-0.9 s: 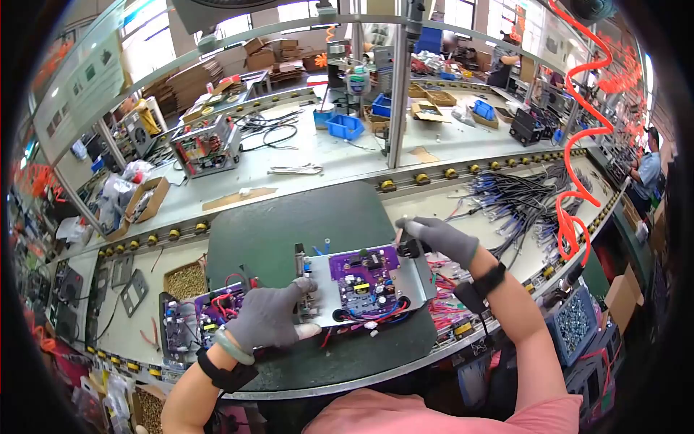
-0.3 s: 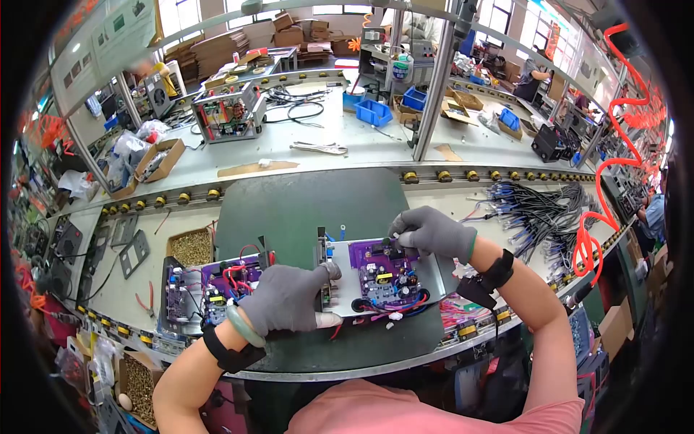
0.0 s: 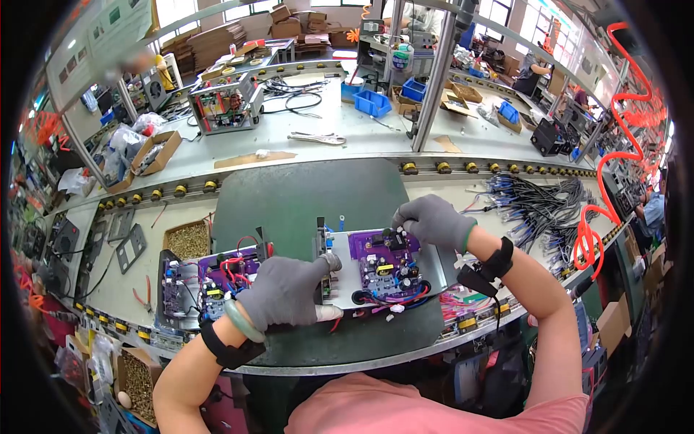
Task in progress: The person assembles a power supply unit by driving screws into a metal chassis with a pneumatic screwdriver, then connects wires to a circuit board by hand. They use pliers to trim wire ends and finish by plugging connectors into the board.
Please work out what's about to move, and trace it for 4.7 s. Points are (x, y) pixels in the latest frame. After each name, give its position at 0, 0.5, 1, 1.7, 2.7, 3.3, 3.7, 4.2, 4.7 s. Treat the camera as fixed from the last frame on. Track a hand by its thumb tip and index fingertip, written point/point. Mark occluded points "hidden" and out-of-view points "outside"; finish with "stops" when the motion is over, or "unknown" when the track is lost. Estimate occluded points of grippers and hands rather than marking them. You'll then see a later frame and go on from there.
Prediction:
left hand: (339, 313)/(332, 268) (340, 314)/(334, 268) (338, 315)/(331, 267) (363, 319)/(367, 285) (406, 267)/(395, 271) (395, 326)/(394, 302) (390, 320)/(387, 308) (392, 313)/(391, 302) (422, 302)/(421, 293)
right hand: (408, 226)/(395, 227) (409, 228)/(412, 226) (415, 230)/(418, 229) (410, 295)/(405, 284) (416, 270)/(417, 256) (411, 257)/(416, 258) (412, 260)/(416, 260) (412, 264)/(413, 264) (424, 310)/(424, 298)

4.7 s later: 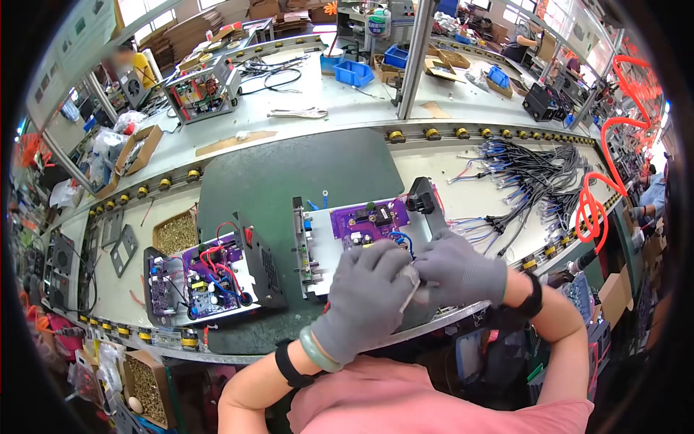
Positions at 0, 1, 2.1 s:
left hand: (410, 282)/(409, 272) (396, 303)/(401, 271) (358, 335)/(353, 314)
right hand: (416, 289)/(415, 277) (403, 224)/(418, 226) (401, 231)/(405, 227)

